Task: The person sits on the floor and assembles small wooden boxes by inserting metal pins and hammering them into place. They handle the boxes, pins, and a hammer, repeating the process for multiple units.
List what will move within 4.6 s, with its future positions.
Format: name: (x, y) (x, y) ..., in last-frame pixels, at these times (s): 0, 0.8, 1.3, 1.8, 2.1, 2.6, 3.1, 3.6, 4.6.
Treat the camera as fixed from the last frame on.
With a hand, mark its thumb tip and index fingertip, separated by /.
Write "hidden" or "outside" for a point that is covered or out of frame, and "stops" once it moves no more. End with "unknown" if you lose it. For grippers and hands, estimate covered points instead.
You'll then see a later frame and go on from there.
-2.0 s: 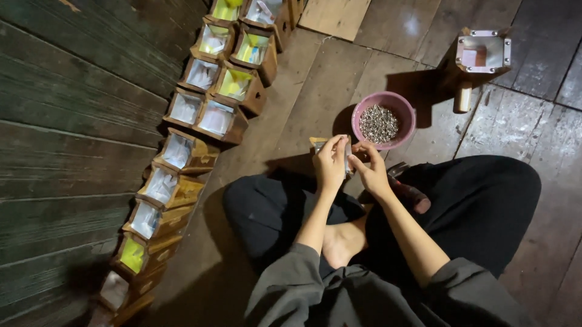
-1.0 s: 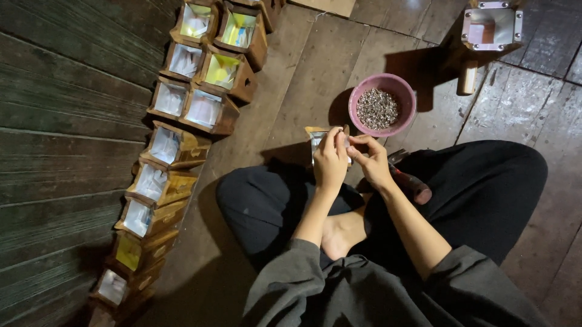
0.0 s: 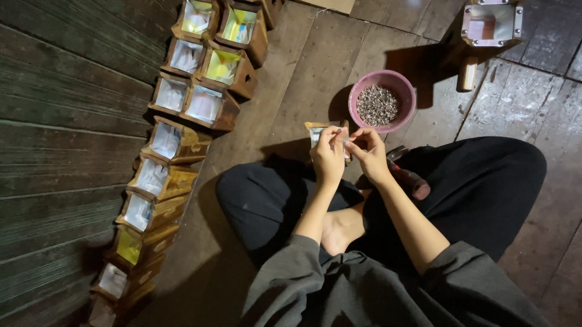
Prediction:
claw hammer with red and black handle: (408, 179) (408, 179) (408, 179) (408, 179) (408, 179) (390, 159) (370, 155) (329, 161) (327, 174)
right hand: (342, 143)/(352, 134) (343, 142)/(352, 133) (343, 141)/(351, 132) (349, 147)/(359, 138) (394, 149)/(406, 136) (390, 176)/(400, 169) (395, 158)/(405, 142) (366, 165)/(366, 143) (369, 167)/(370, 143)

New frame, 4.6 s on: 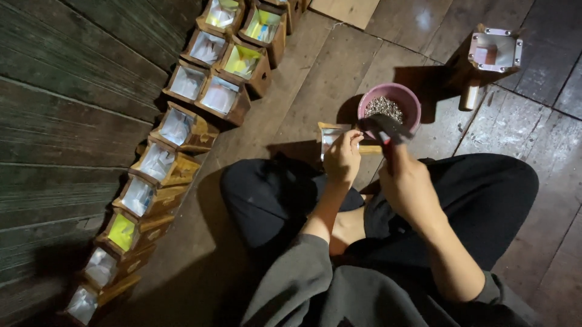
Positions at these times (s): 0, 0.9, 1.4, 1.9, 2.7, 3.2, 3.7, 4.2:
claw hammer with red and black handle: (387, 145) (378, 141) (371, 147) (373, 146) (380, 144) (379, 143) (381, 139) (378, 143)

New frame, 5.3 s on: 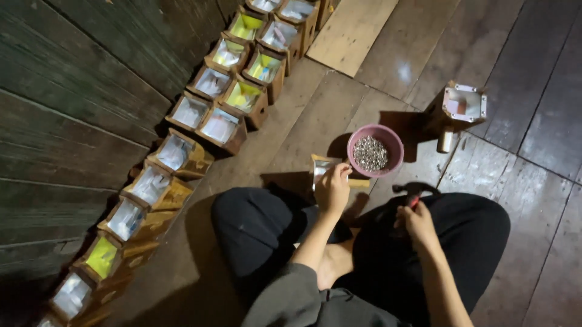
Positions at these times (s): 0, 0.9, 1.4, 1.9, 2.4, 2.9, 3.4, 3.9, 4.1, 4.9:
small wooden box with a peg handle: (327, 173) (328, 174) (328, 173) (328, 173) (329, 174) (329, 176) (334, 175) (349, 179) (340, 176) (332, 177)
claw hammer with red and black handle: (414, 202) (350, 229) (352, 237) stops
left hand: (351, 170)/(347, 168) (353, 170)/(347, 170) (346, 169)/(344, 170) (347, 169)/(345, 172) (343, 172)/(345, 167) (345, 181)/(345, 165) (348, 175)/(350, 167) (368, 186)/(374, 174) (354, 180)/(357, 169) (347, 176)/(347, 169)
right hand: (402, 207)/(404, 206) (339, 242)/(341, 231) (347, 182)/(354, 170) (349, 170)/(348, 165) (351, 168)/(351, 164) (348, 172)/(345, 171) (366, 158)/(362, 162) (378, 173)/(384, 170) (381, 174)/(384, 172) (374, 161)/(376, 160)

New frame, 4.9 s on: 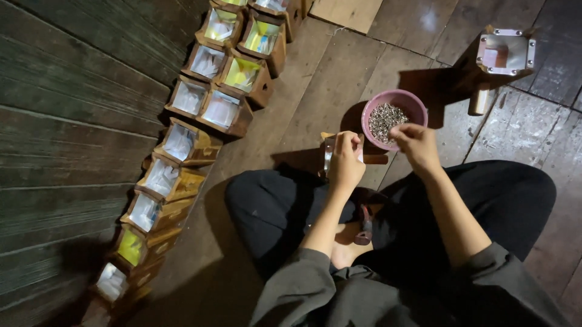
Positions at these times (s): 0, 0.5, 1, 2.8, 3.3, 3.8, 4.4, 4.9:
small metal pin: (390, 134) (366, 146) (361, 150) hidden hidden hidden hidden hidden
right hand: (387, 131)/(390, 130) (367, 143)/(369, 138) (362, 152)/(363, 150) unknown

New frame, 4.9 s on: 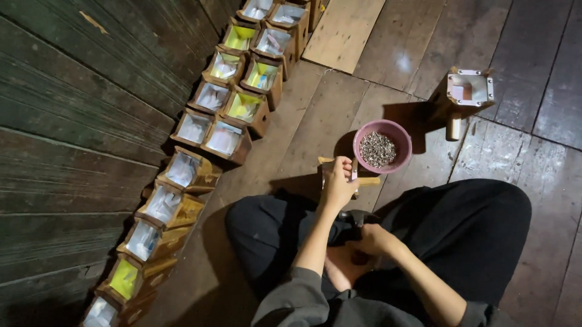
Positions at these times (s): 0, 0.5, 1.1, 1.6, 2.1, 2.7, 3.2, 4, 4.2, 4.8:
claw hammer with red and black handle: (359, 233) (372, 218) (371, 219) (403, 199) (367, 185) (369, 186) (368, 188) (374, 186) (377, 182) (368, 193)
left hand: (357, 182)/(349, 164) (347, 185)/(345, 161) (355, 185)/(347, 160) (347, 185)/(332, 159) (348, 189)/(337, 160) (342, 190)/(338, 162) (349, 189)/(339, 161) (345, 190)/(338, 162) (350, 189)/(338, 162) (336, 191)/(338, 162)
right hand: (348, 245)/(361, 244) (365, 235)/(374, 226) (364, 236)/(368, 232) (397, 219)/(398, 200) (370, 212)/(373, 186) (374, 212)/(374, 188) (372, 210)/(374, 185) (379, 211)/(380, 187) (377, 210)/(381, 183) (372, 218)/(373, 200)

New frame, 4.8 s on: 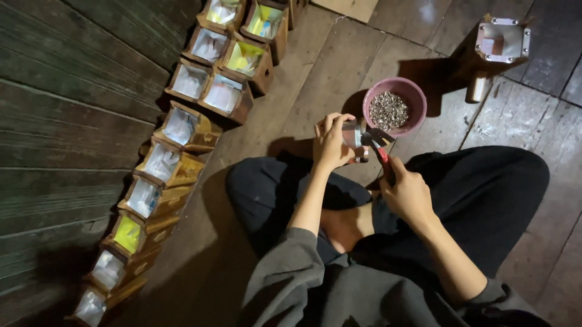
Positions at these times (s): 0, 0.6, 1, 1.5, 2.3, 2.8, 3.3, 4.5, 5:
claw hammer with red and black handle: (383, 155) (404, 139) (380, 153) (382, 141) (386, 158) (406, 187) (387, 197) (428, 197) (428, 197)
left hand: (347, 153)/(351, 121) (364, 151)/(352, 121) (349, 153)/(351, 121) (364, 152)/(350, 121) (353, 154)/(351, 120) (368, 149)/(352, 120) (375, 150)/(354, 120) (370, 160)/(345, 117) (339, 166)/(364, 131)
right hand: (385, 181)/(387, 163) (394, 159)/(402, 141) (378, 167)/(386, 157) (380, 159)/(388, 145) (381, 169)/(386, 159) (401, 182)/(396, 188) (373, 193)/(379, 187) (369, 163)/(372, 159) (355, 170)/(359, 165)

